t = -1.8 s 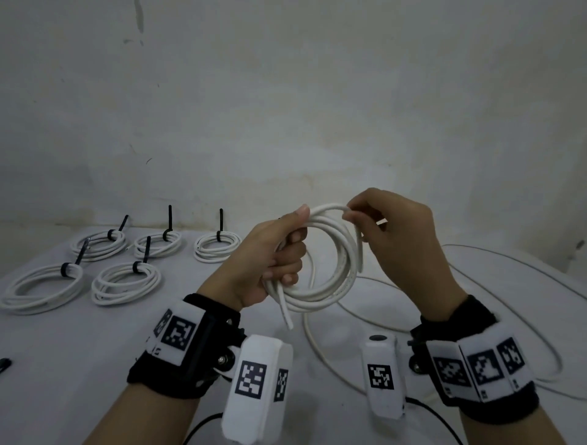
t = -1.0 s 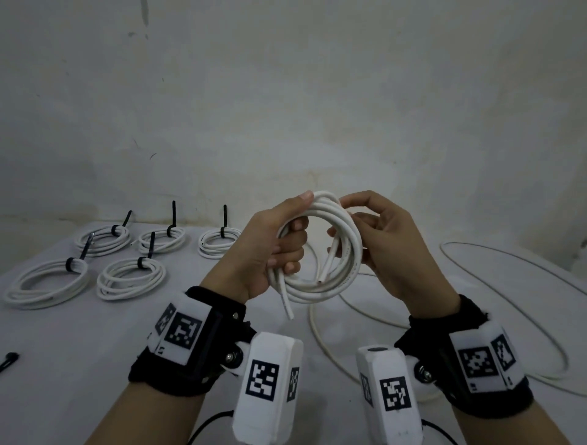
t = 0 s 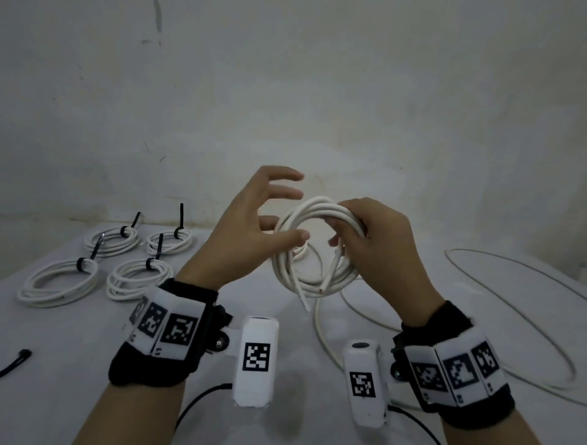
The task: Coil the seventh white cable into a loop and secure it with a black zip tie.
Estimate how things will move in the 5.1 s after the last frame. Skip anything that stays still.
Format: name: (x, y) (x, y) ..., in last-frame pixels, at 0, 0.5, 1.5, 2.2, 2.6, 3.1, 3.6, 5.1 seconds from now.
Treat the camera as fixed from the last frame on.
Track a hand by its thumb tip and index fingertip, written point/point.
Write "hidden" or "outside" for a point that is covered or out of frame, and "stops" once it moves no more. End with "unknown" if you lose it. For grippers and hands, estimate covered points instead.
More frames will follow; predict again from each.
white cable: (317, 246) (316, 243) (328, 218) (260, 260) (258, 262) (265, 260) (290, 249) (271, 315)
black zip tie: hidden hidden hidden hidden hidden (100, 198) (279, 236) (281, 245)
left hand: (310, 233)/(307, 184) (303, 212)/(315, 185) (312, 244)/(309, 187) (49, 315)/(43, 313) (19, 370)/(19, 355) (109, 189)/(102, 185) (288, 255)/(281, 251) (270, 267)/(256, 282)
right hand: (330, 212)/(328, 216) (333, 207)/(325, 193) (376, 178)/(352, 215) (292, 210)/(285, 250) (288, 212)/(282, 252) (298, 212)/(292, 250) (316, 200)/(300, 242) (282, 238)/(290, 227)

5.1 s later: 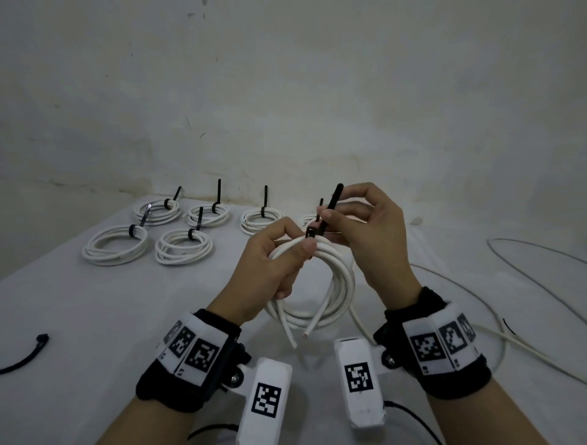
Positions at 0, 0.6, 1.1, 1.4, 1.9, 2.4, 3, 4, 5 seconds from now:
white cable: (314, 284) (310, 287) (309, 290) (311, 291) (318, 294) (312, 305) (291, 264) (306, 221) (295, 217)
black zip tie: (325, 218) (306, 245) (305, 248) (306, 252) (325, 235) (328, 242) (273, 199) (306, 163) (289, 159)
left hand: (314, 239)/(300, 252) (305, 239)/(292, 255) (309, 242)/(293, 258) (309, 243)/(297, 261) (326, 253)/(303, 261) (321, 258)/(312, 259) (278, 219)/(277, 219) (306, 261)/(290, 205) (296, 251)/(279, 201)
right hand: (323, 212)/(333, 202) (317, 233)/(311, 222) (316, 233)/(308, 219) (321, 233)/(313, 230) (334, 196)/(340, 204) (332, 205)/(341, 210) (308, 266)/(297, 231) (313, 256)/(316, 227) (297, 254)/(295, 234)

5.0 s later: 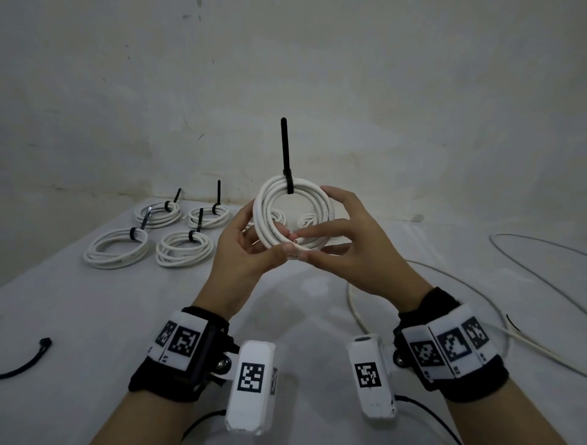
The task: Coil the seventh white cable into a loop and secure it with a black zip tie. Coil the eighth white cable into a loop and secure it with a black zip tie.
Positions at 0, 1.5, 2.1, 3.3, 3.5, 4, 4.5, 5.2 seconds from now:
white cable: (293, 216) (294, 221) (296, 238) (296, 261) (276, 254) (253, 256) (254, 257) (244, 255)
black zip tie: (286, 158) (296, 160) (311, 180) (304, 211) (279, 211) (256, 222) (259, 222) (260, 229)
white cable: (500, 329) (500, 329) (500, 329) (500, 329) (500, 329) (500, 329) (500, 329) (564, 346)
left hand: (295, 250)/(277, 201) (296, 242)/(284, 212) (269, 220)/(287, 213) (269, 245)/(282, 232) (252, 245)/(263, 233) (258, 238)/(231, 238) (287, 248)/(254, 228) (411, 386)/(419, 363)
right hand: (297, 253)/(294, 233) (303, 237)/(307, 214) (304, 251)/(303, 216) (314, 242)/(313, 250) (323, 256)/(313, 263) (336, 293)/(320, 282) (337, 275)/(330, 265) (481, 325)/(480, 319)

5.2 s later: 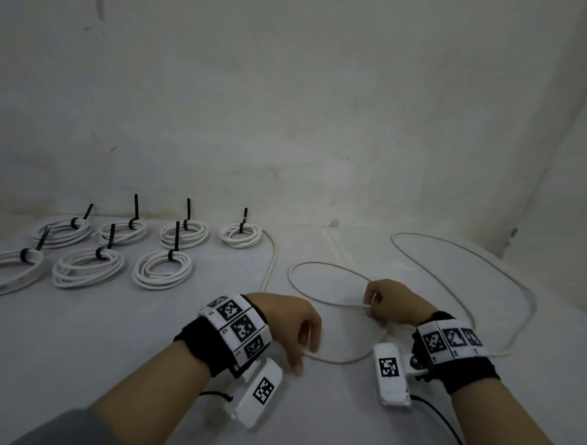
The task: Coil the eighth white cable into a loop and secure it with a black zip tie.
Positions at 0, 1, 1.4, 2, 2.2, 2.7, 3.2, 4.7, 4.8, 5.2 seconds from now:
white cable: (385, 312) (421, 296) (387, 294) (332, 227) (305, 234) (254, 257) (249, 215) (204, 199) (199, 199) (217, 208)
left hand: (304, 369)/(313, 349) (303, 235)/(307, 252) (309, 221)/(312, 231) (249, 200)/(245, 223) (198, 177)/(202, 190) (221, 183)/(227, 197) (252, 191)/(259, 212) (170, 150)/(186, 168) (180, 152)/(196, 169) (243, 184)/(249, 205)
right hand: (370, 310)/(368, 305) (403, 241)/(388, 239) (323, 229)/(314, 230) (354, 167)/(346, 170) (293, 203)/(287, 202) (266, 238)/(227, 239) (273, 192)/(262, 182) (263, 247)/(214, 237) (253, 253)/(201, 239) (264, 210)/(242, 211)

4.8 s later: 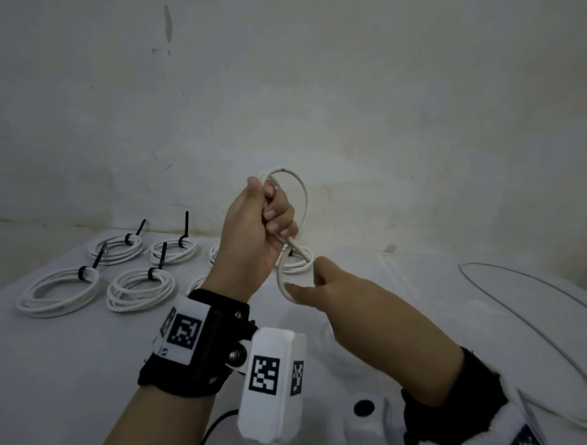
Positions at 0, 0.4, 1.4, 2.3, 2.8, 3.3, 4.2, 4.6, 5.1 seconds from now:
white cable: (289, 239) (322, 256) (341, 265) (352, 262) (298, 216) (265, 211) (348, 268) (339, 248) (340, 259)
left hand: (251, 175)/(270, 195) (320, 213)/(328, 238) (347, 232)/(352, 250) (338, 223)/(332, 244) (249, 181)/(253, 201) (214, 175)/(229, 189) (348, 218)/(345, 251) (325, 202)/(324, 232) (332, 220)/(338, 230)
right hand: (328, 296)/(269, 275) (355, 248)/(327, 248) (364, 243)/(335, 216) (362, 217)/(354, 238) (359, 250)/(350, 245) (351, 267)/(327, 264) (371, 218)/(372, 216) (343, 241)/(347, 195) (361, 236)/(343, 215)

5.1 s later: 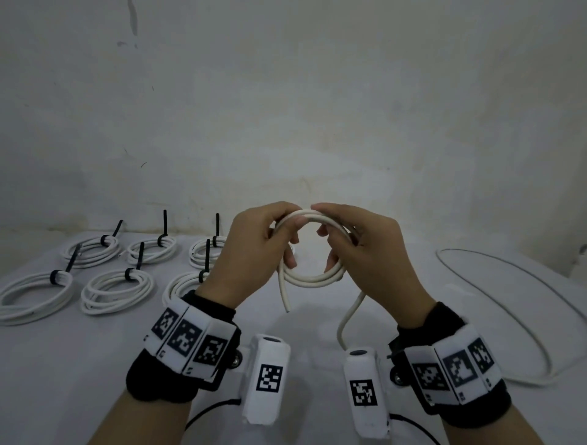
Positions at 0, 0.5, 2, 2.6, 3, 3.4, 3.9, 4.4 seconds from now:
white cable: (312, 249) (311, 232) (302, 235) (335, 254) (332, 267) (316, 260) (302, 308) (293, 335)
left hand: (302, 211)/(310, 220) (275, 188)/(288, 214) (288, 198)/(304, 210) (310, 206)/(338, 232) (336, 233)/(325, 242) (312, 234)/(313, 238) (292, 278)/(299, 280) (261, 289)/(266, 326)
right hand: (332, 226)/(313, 205) (328, 216)/(321, 196) (317, 269)/(293, 263) (332, 222)/(329, 215) (326, 214)/(331, 219) (330, 237)/(309, 219) (301, 278)/(292, 277) (299, 303)/(287, 303)

